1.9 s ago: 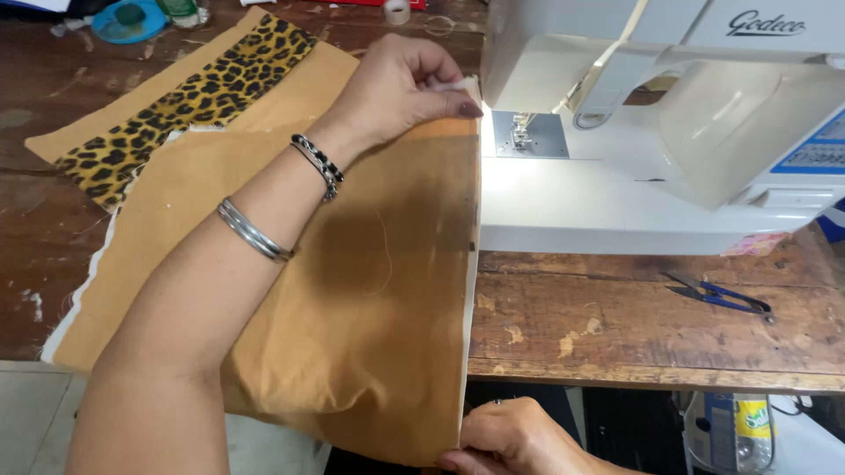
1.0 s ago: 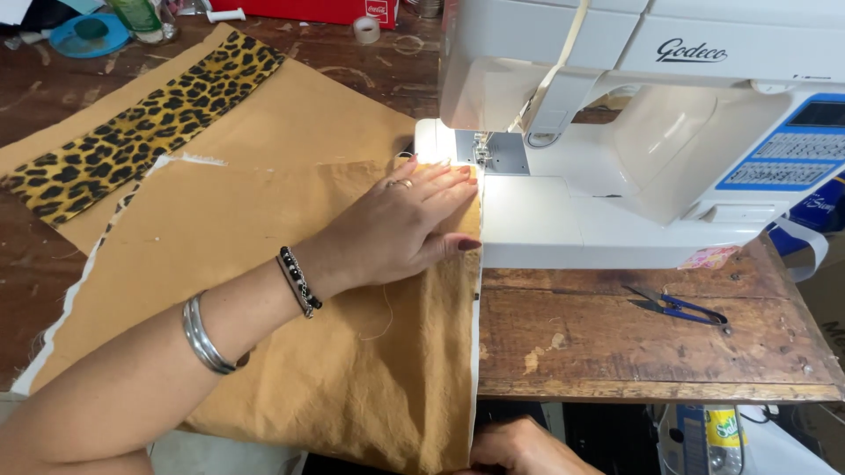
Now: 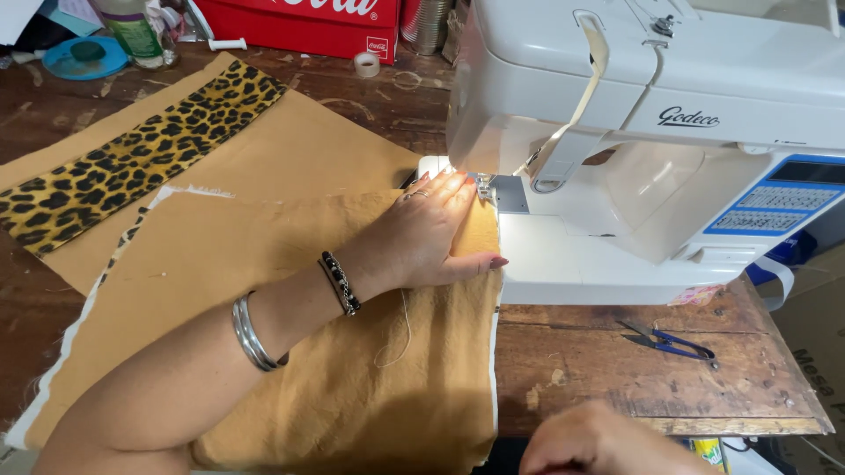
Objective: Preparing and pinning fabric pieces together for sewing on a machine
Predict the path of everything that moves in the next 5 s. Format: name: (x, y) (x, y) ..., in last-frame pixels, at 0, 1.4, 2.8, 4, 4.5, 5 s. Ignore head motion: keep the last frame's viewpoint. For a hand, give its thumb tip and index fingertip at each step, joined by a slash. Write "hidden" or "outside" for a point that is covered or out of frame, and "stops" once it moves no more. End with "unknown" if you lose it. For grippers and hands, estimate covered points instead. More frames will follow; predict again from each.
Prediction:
tan fabric panel with white lining: (297, 330) (308, 315) (315, 293) (293, 289) stops
blue-handled thread snips: (668, 343) hidden (702, 322) (502, 254) stops
left hand: (503, 263)/(473, 191) (453, 242)/(403, 187) (474, 280)/(463, 229) (475, 285)/(484, 268) stops
right hand: outside (505, 265)/(497, 237) (711, 323)/(705, 306) (519, 232)/(503, 243) (516, 234)/(504, 242) (512, 245)/(503, 247)

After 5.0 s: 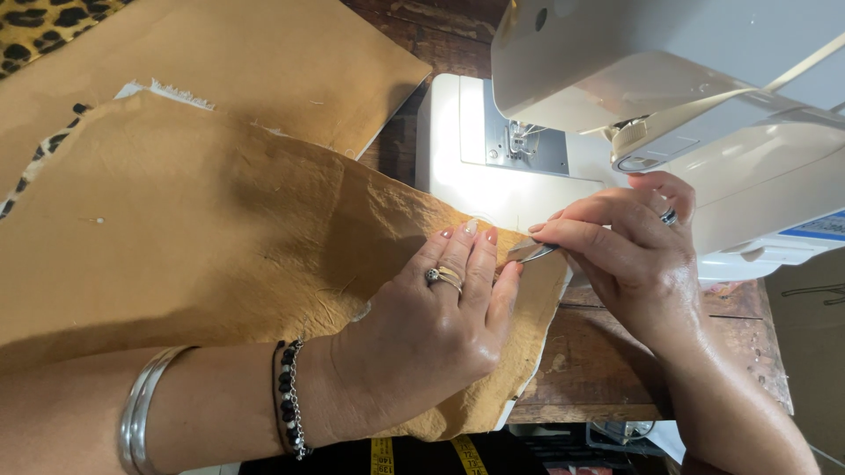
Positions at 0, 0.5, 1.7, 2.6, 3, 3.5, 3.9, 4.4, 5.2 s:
tan fabric panel with white lining: (251, 270) (251, 272) (251, 275) (290, 281) (287, 283) (289, 281) (283, 282) (292, 283) (267, 280)
blue-handled thread snips: (544, 248) (543, 257) (566, 251) (597, 316) (599, 317) (597, 316) (596, 316) (597, 317) (601, 244)
left hand: (499, 282)/(517, 265) (493, 284)/(511, 269) (494, 284)/(518, 264) (494, 217)/(496, 237) (507, 265)/(510, 249) (492, 201)/(472, 217) (513, 257)/(497, 241) (486, 205)/(477, 207) (491, 366)/(525, 259)
right hand: (558, 234)/(543, 232) (562, 235)/(546, 239) (567, 220)/(565, 235) (552, 277)/(554, 262) (552, 276)/(554, 260) (553, 274)/(554, 261) (554, 276)/(553, 261) (554, 274)/(554, 262) (603, 247)/(592, 230)

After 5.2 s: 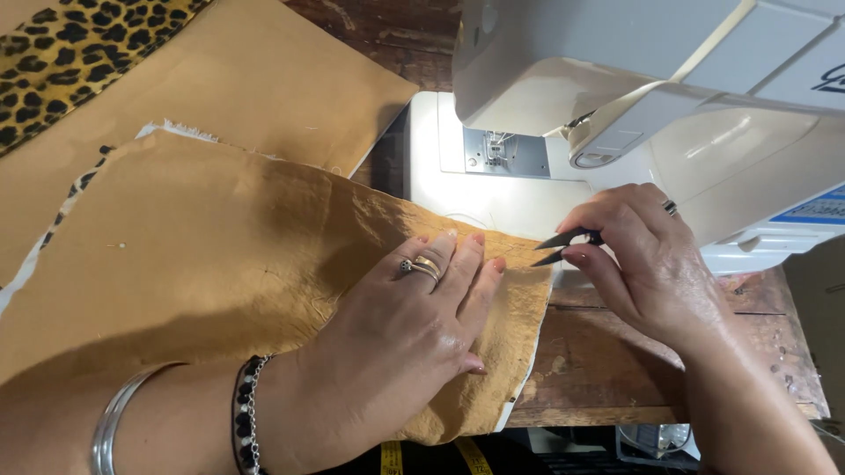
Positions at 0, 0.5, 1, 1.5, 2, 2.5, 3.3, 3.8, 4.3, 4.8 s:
blue-handled thread snips: (574, 241) (537, 236) (538, 243) (541, 245) (531, 246) (533, 254) (549, 251) (542, 248) stops
left hand: (476, 367)/(498, 259) (470, 309)/(494, 261) (467, 305)/(491, 263) (471, 306)/(494, 264) (473, 300)/(503, 264) (475, 298)/(499, 270) (470, 306)/(505, 264) (468, 341)/(504, 275) (459, 348)/(516, 260) (458, 349)/(511, 258)
right hand: (575, 243)/(566, 228) (530, 237)/(545, 220) (534, 244)/(550, 227) (538, 244)/(556, 226) (527, 243)/(545, 228) (527, 253)/(541, 234) (547, 250)/(563, 229) (539, 244)/(553, 227) stops

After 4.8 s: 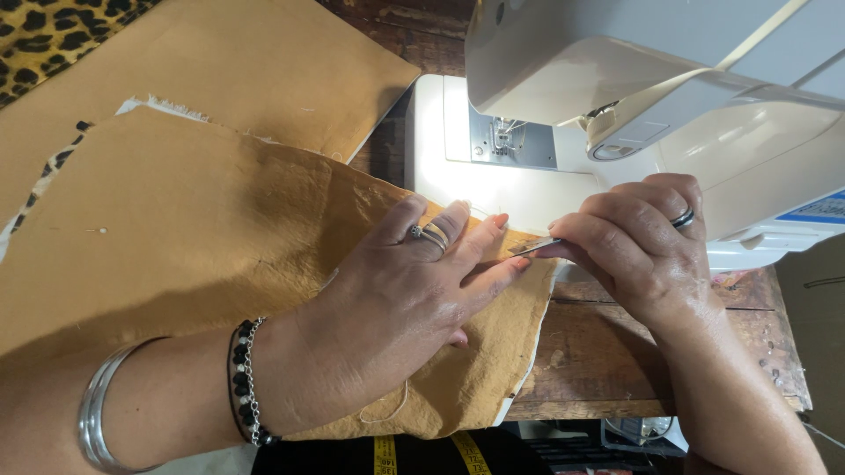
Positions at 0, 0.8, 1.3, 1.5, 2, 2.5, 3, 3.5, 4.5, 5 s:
tan fabric panel with white lining: (248, 274) (247, 275) (247, 276) (247, 275) (248, 278) (248, 279) (248, 278) (270, 282) (271, 280) (259, 287)
blue-handled thread snips: (545, 244) (579, 222) (557, 242) (550, 242) (538, 248) (538, 248) (594, 241) (599, 305) (603, 286) (609, 284)
left hand: (460, 342)/(519, 250) (461, 342)/(523, 254) (462, 342)/(517, 254) (480, 291)/(519, 253) (491, 288)/(520, 254) (480, 299)/(522, 255) (462, 334)/(520, 255) (506, 258)/(516, 237) (506, 309)/(508, 260) (505, 273)/(496, 255)
right hand: (544, 240)/(560, 223) (560, 230)/(579, 210) (554, 252)/(560, 217) (548, 249)/(558, 218) (547, 250)/(548, 226) (547, 253)/(549, 229) (575, 270)/(584, 220) (551, 284)/(553, 259) (548, 281)/(562, 239) (549, 284)/(564, 274)

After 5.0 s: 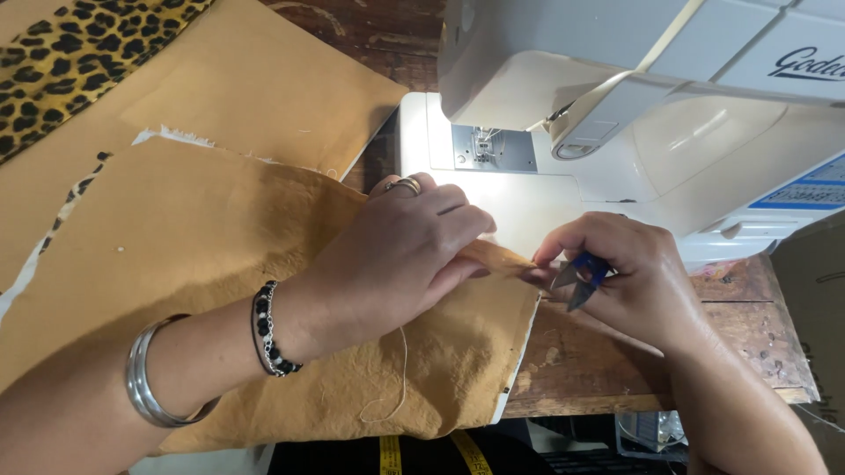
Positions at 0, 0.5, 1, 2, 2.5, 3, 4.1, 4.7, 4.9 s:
tan fabric panel with white lining: (257, 290) (237, 290) (230, 295) stops
blue-handled thread snips: (585, 274) (555, 359) (535, 373) (506, 360) stops
left hand: (485, 268)/(475, 252) (466, 327)/(467, 335) (482, 316)/(461, 345) (474, 313)/(426, 333) (475, 317)/(434, 337) (469, 314)/(461, 338) (470, 315)/(452, 342) (469, 314)/(448, 341) (470, 315)/(445, 341)
right hand: (530, 278)/(543, 268) (520, 334)/(528, 347) (525, 369)/(497, 367) (487, 361)/(494, 378) (487, 357)/(491, 375) (494, 359)/(498, 372) stops

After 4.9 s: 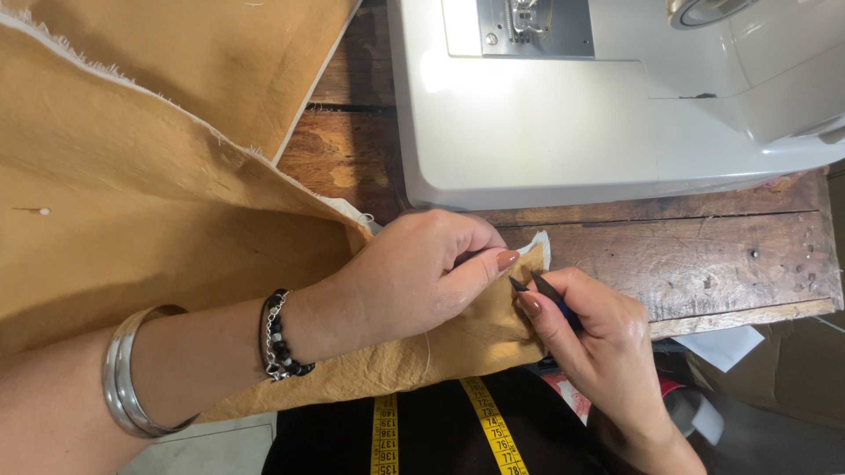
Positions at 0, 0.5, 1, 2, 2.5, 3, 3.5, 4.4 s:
blue-handled thread snips: (549, 297) (565, 302) (558, 305) (556, 300) (550, 305) (552, 304) (574, 327) (561, 299)
left hand: (508, 256)/(477, 287) (505, 253)/(494, 281) (518, 260)/(485, 293) (518, 261)/(462, 290) (521, 269)/(473, 297) (510, 269)/(495, 293) (522, 265)/(492, 289) (520, 261)/(492, 296)
right hand: (530, 298)/(534, 312) (547, 301)/(541, 300) (537, 305)/(537, 310) (537, 299)/(531, 298) (530, 306)/(525, 298) (533, 310)/(528, 298) (562, 328)/(544, 318) (543, 302)/(537, 293)

